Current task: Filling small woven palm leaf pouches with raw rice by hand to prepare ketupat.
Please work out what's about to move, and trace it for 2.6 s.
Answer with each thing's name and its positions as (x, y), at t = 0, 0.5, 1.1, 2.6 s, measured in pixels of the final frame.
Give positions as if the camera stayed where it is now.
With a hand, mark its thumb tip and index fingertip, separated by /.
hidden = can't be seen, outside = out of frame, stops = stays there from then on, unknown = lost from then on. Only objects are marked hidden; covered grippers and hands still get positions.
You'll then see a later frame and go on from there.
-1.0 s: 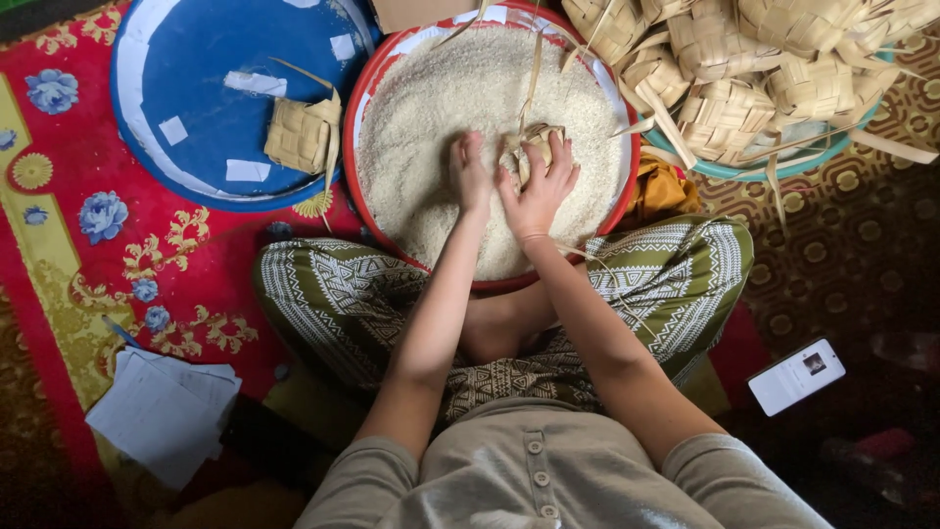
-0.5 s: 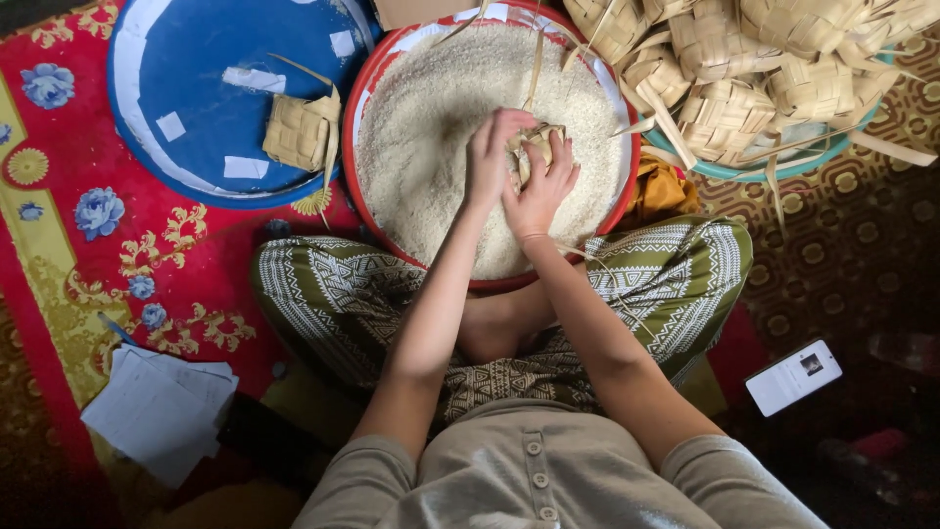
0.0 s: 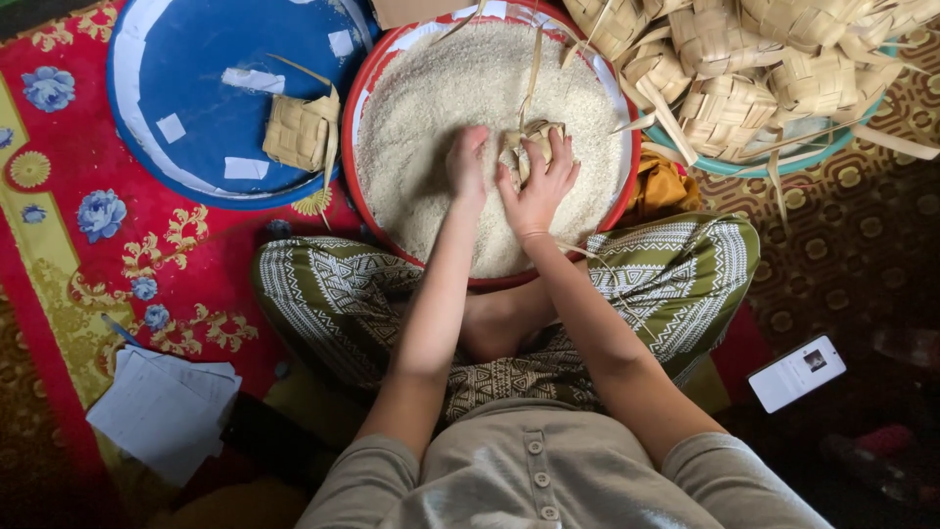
left hand: (477, 127)/(486, 123) (508, 113)/(528, 113) (448, 117)/(476, 116) (475, 132)/(483, 122)

